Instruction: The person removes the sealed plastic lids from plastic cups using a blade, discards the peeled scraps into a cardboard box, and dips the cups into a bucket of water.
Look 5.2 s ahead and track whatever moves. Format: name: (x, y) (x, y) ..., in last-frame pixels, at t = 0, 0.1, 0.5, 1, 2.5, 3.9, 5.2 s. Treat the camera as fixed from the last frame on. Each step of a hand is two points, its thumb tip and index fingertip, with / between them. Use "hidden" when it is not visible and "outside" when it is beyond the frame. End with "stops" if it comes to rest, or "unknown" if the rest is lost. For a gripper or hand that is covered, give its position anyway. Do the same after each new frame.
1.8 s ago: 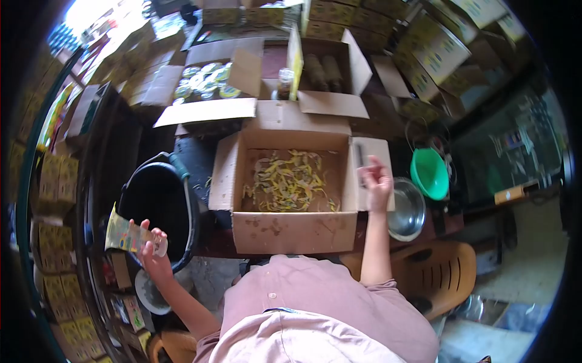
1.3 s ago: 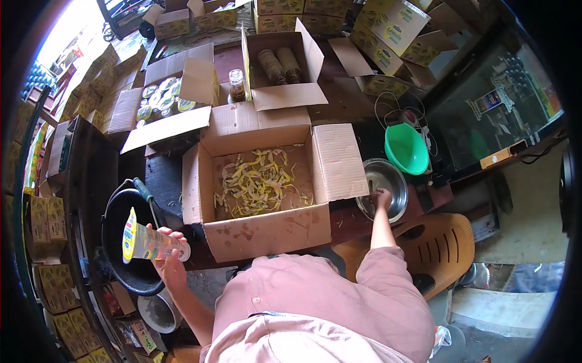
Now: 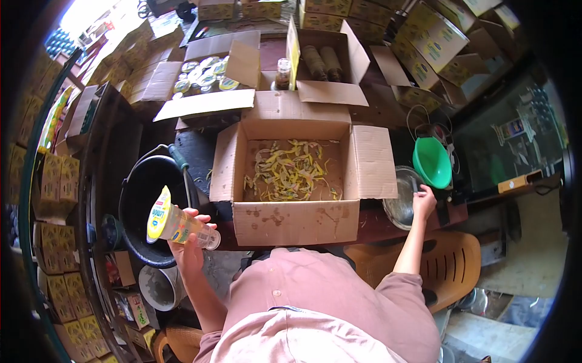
clear plastic cup with yellow lid: (180, 226) (173, 227) (134, 229) (134, 213) (140, 217) (137, 214) (143, 212)
small metal blade: (415, 186) (412, 188) (412, 195) (302, 132) (140, 213) (125, 212) (147, 211)
left hand: (193, 233)/(175, 203) (184, 235)/(168, 205) (128, 234)/(125, 214) (148, 216)/(140, 205) (153, 217)/(134, 205) (154, 214)/(125, 211) (156, 214)/(129, 209)
right hand: (418, 193)/(422, 186) (414, 196)/(419, 188) (419, 198)/(424, 191) (303, 143)/(306, 125) (156, 208)/(139, 215) (136, 211)/(127, 211) (160, 209)/(146, 206)

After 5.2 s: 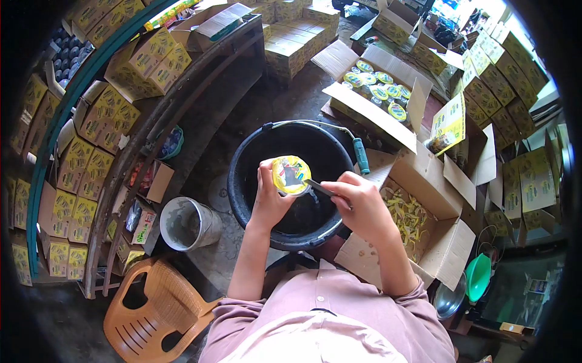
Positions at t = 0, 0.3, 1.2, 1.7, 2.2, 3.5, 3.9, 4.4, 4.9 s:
clear plastic cup with yellow lid: (289, 176) (292, 182) (282, 188) (279, 191) (279, 192) (299, 164) (269, 209) (278, 216) (283, 220)
small metal blade: (321, 189) (379, 197) (405, 235) (398, 248) (397, 247) (429, 239) (442, 243) (446, 244) (452, 245)
left hand: (300, 188)/(278, 162) (297, 195)/(287, 167) (286, 196)/(302, 178) (285, 198)/(296, 176) (286, 198)/(294, 175) (305, 168)/(318, 155) (273, 217)/(278, 195) (283, 231)/(269, 209) (288, 235)/(270, 215)
right hand: (340, 200)/(326, 185) (384, 212)/(389, 193) (406, 240)/(408, 232) (396, 255)/(406, 246) (395, 254)/(408, 249) (429, 245)/(432, 240) (441, 249)/(445, 244) (446, 250)/(449, 245) (451, 252)/(453, 247)

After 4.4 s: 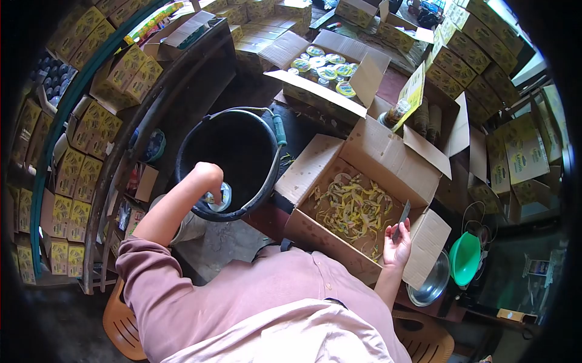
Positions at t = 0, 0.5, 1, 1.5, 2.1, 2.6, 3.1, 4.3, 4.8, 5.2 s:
clear plastic cup with yellow lid: (215, 193) (217, 196) (220, 197) (215, 197) (231, 150) (374, 192) (376, 190) (380, 192) (381, 196) (381, 198)
small metal blade: (403, 218) (412, 220) (414, 220) (415, 221) (408, 220) (405, 202) (399, 194) stops
left hand: (218, 206)/(208, 188) (220, 209)/(207, 193) (224, 209)/(206, 196) (227, 203)/(204, 196) (233, 145)/(231, 135) (373, 210)/(374, 170) (372, 209)/(377, 171) (372, 212)/(378, 179) (375, 218)/(385, 184) (375, 220)/(388, 189)
right hand: (402, 225)/(407, 219) (410, 227)/(414, 222) (413, 227)/(417, 223) (414, 228)/(418, 223) (406, 227)/(410, 222) (416, 216)/(420, 209) (407, 211)/(410, 201) (406, 206)/(418, 187) (402, 206)/(414, 185) (401, 203)/(413, 184)

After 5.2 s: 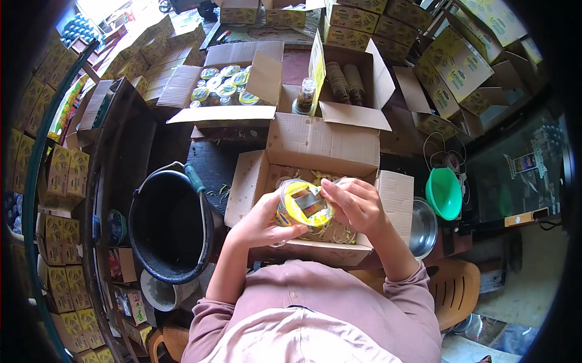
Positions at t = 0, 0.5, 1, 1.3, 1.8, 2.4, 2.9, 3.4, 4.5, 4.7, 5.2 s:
clear plastic cup with yellow lid: (303, 206) (301, 213) (297, 212) (300, 197) (297, 199) (300, 200) (297, 211) (299, 213) (308, 214) stops
small metal blade: (315, 198) (316, 196) (321, 186) (323, 181) (319, 187) (326, 191) (321, 203) (324, 210) (324, 203) (339, 193) (339, 182)
left hand: (305, 231)/(308, 192) (300, 234)/(314, 208) (276, 221)/(317, 206) (296, 215)/(302, 176) (309, 224)/(305, 190) (307, 217)/(294, 173) (312, 223)/(292, 182) (313, 222)/(290, 184) (313, 241)/(303, 188) (313, 247)/(315, 197) (294, 241)/(317, 198)
right hand: (326, 201)/(324, 182) (321, 194)/(322, 176) (325, 194)/(322, 186) (331, 195)/(332, 187) (329, 195)/(331, 193) (339, 201)/(338, 200) (340, 215)/(342, 216) (343, 222)/(343, 224) (338, 207)/(343, 208) (336, 208)/(343, 208) (332, 204)/(338, 202)

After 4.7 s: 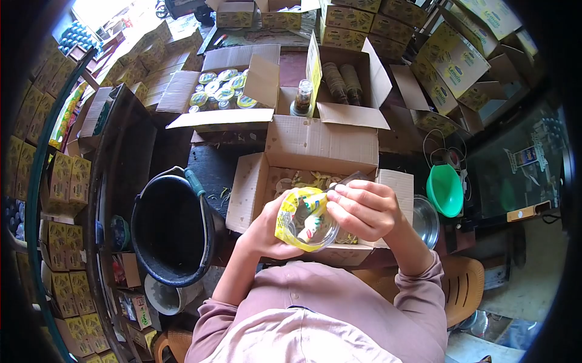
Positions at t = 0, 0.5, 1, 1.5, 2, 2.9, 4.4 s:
clear plastic cup with yellow lid: (307, 219) (308, 216) (300, 223) (298, 220) (309, 194) (319, 219) (288, 195)
small metal blade: (335, 192) (334, 182) (331, 181) (319, 187) (329, 174) (343, 173) (337, 186)
left hand: (311, 247)/(312, 197) (292, 241)/(315, 199) (274, 233)/(317, 216) (265, 211)/(321, 219) (305, 216)/(305, 170) (315, 250)/(327, 205) (307, 218)/(290, 175)
right hand: (332, 208)/(338, 207) (329, 204)/(334, 202) (321, 208)/(324, 201) (319, 206)/(313, 192) (330, 182)/(323, 175) (332, 196)/(339, 195) (335, 198)/(340, 190)

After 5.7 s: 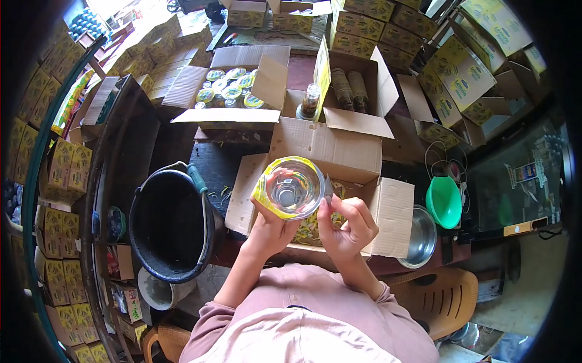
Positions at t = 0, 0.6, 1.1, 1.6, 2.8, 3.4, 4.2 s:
clear plastic cup with yellow lid: (290, 189) (296, 195) (299, 206) (300, 213) (292, 192) (294, 196) (296, 201)
small metal blade: (328, 191) (332, 184) (331, 187) (327, 188) (319, 179) (326, 190) (328, 189)
left hand: (300, 211)/(264, 174) (302, 218)/(278, 181) (301, 230)/(298, 194) (306, 239)/(305, 200) (309, 216)/(289, 172) (307, 220)/(293, 174) (311, 231)/(296, 180)
right hand: (324, 202)/(330, 197) (329, 196)/(333, 189) (332, 199)/(336, 192) (330, 201)/(333, 193) (322, 196)/(326, 185) (324, 206)/(331, 199) (325, 205)/(331, 199)

